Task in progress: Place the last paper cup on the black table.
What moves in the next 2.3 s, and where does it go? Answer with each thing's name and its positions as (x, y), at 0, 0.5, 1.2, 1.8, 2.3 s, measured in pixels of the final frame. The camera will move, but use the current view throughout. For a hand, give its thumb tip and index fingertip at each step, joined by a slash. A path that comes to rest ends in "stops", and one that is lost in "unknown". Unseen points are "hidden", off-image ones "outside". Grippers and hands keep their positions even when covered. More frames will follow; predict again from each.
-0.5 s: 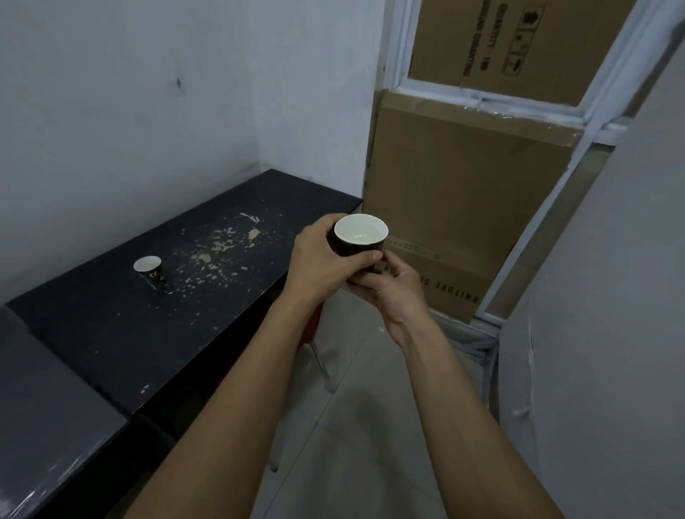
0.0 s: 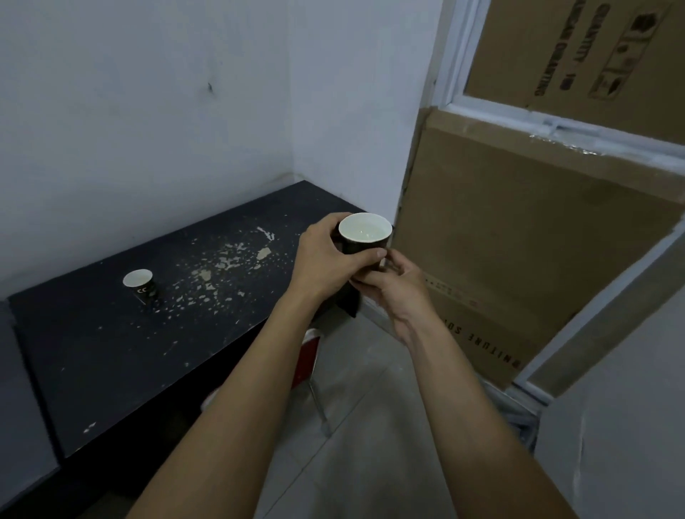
black paper cup with white interior: (365, 237) (367, 199) (309, 171) (255, 187) (232, 227)
left hand: (384, 253)/(361, 219) (385, 208)/(365, 186) (323, 174)/(303, 161) (264, 191)/(244, 178) (241, 230)/(225, 221)
right hand: (352, 276)/(362, 247) (360, 230)/(364, 212) (309, 193)/(308, 179) (259, 201)/(255, 187) (240, 239)/(233, 229)

